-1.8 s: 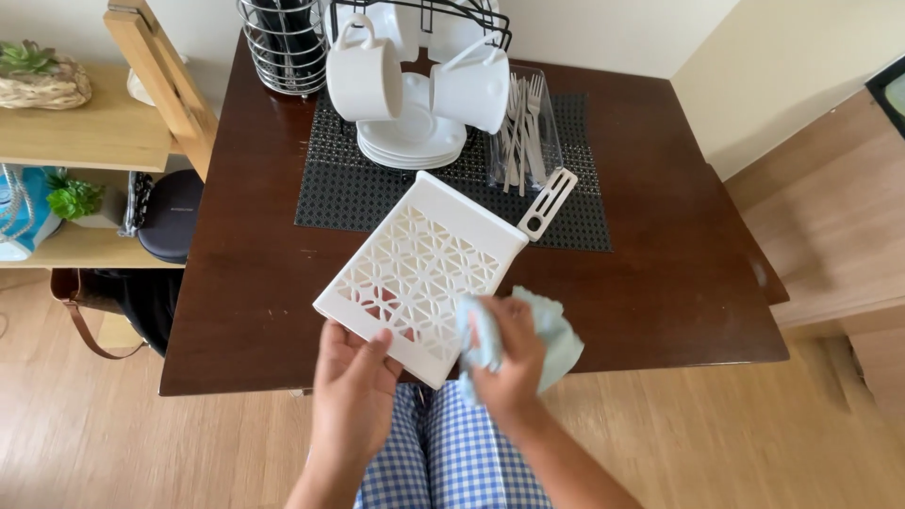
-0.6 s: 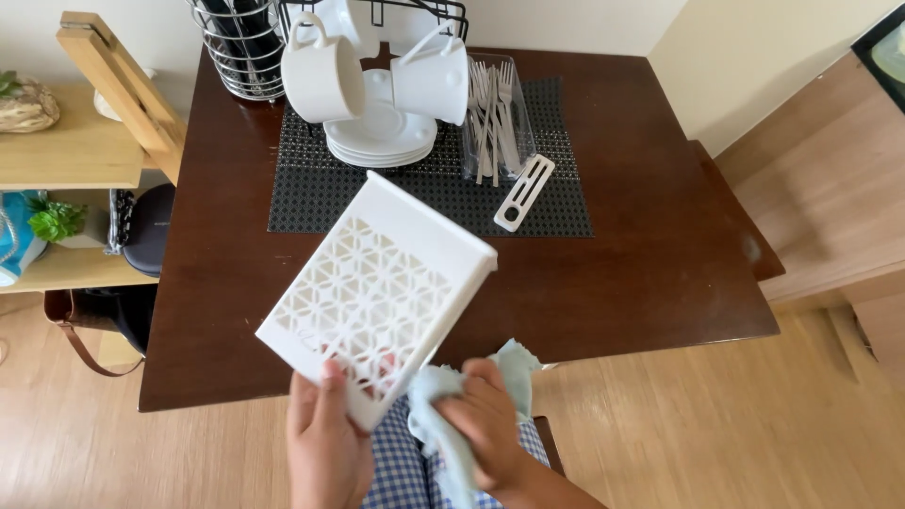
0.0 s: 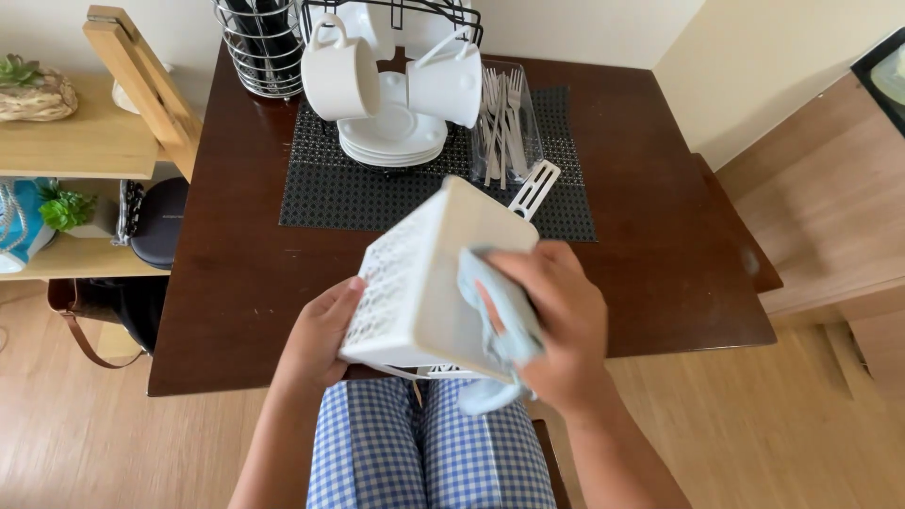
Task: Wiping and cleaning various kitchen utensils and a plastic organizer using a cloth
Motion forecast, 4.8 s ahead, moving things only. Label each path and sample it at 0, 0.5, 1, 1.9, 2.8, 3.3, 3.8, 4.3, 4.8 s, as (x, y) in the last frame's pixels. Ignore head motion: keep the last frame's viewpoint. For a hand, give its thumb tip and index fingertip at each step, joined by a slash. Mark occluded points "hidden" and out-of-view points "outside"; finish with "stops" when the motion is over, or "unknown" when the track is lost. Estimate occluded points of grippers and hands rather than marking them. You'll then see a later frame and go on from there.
white plastic utensil holder: (431, 283) (369, 275) (395, 280) (408, 255) (388, 264) (397, 264) (398, 253) (353, 287) (386, 295)
light blue cloth: (498, 322) (421, 263) (454, 280) (398, 322) (440, 305) (439, 328) (458, 299) (494, 339) (465, 330)
left hand: (358, 281)/(374, 277) (428, 353)/(322, 308) (413, 308)/(311, 292) (424, 334)/(321, 297) (412, 318)/(308, 296) (415, 322)/(311, 288) (381, 314)/(313, 287) (335, 313)/(254, 257) (351, 297)/(327, 255)
right hand: (488, 290)/(479, 267) (405, 196)/(401, 208) (421, 201)/(411, 182) (371, 309)/(353, 288) (402, 195)/(406, 184) (404, 285)/(394, 273) (366, 329)/(352, 315) (517, 352)/(520, 338) (419, 359)/(432, 320)

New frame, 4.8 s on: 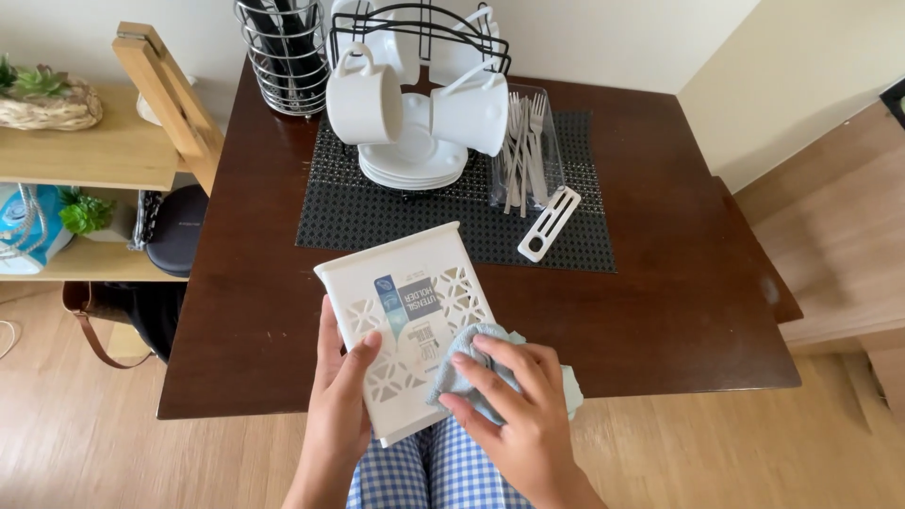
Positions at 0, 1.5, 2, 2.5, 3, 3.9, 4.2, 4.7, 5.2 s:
white plastic utensil holder: (407, 328) (414, 321) (412, 325) (414, 317) (411, 325) (414, 332) (411, 349) (413, 322) (390, 313)
light blue cloth: (488, 370) (517, 365) (501, 374) (505, 354) (460, 377) (523, 353) (567, 382) (530, 420) (504, 421)
left hand: (374, 332)/(349, 282) (394, 384)/(390, 351) (394, 384)/(386, 348) (400, 383)/(387, 346) (399, 381)/(387, 349) (370, 391)/(369, 352) (351, 385)/(359, 346) (376, 362)/(362, 335) (392, 396)/(378, 424)
right hand: (439, 397)/(456, 360) (388, 277)/(384, 288) (383, 267)/(381, 276) (354, 257)/(365, 265) (395, 240)/(398, 250) (484, 234)/(492, 236) (600, 299)/(599, 293) (539, 393)/(534, 385) (425, 390)/(418, 381)

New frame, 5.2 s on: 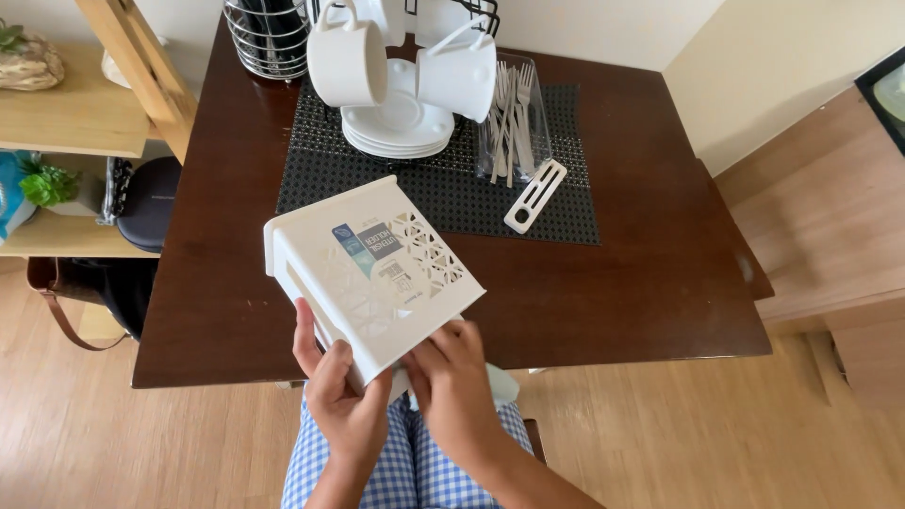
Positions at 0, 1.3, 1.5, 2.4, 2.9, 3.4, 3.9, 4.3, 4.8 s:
white plastic utensil holder: (372, 279) (378, 253) (385, 248) (380, 250) (387, 253) stops
light blue cloth: (488, 385) (408, 376) (406, 378) (386, 388) (403, 397) (454, 371) (451, 374) (434, 362) (450, 370)
left hand: (374, 362)/(360, 389) (317, 319)/(302, 301) (321, 193)/(319, 181) (323, 183)/(314, 183) (359, 171)/(343, 179) (358, 172)/(345, 185) (345, 171)/(342, 195) (342, 172)/(340, 194) (322, 183)/(322, 176)
right hand: (408, 356)/(400, 346) (362, 337)/(338, 316) (378, 319)/(358, 304) (341, 313)/(316, 301) (399, 360)/(377, 340) (428, 298)/(417, 285) (438, 320)/(407, 287) (439, 311)/(402, 273) (467, 347)/(445, 317)

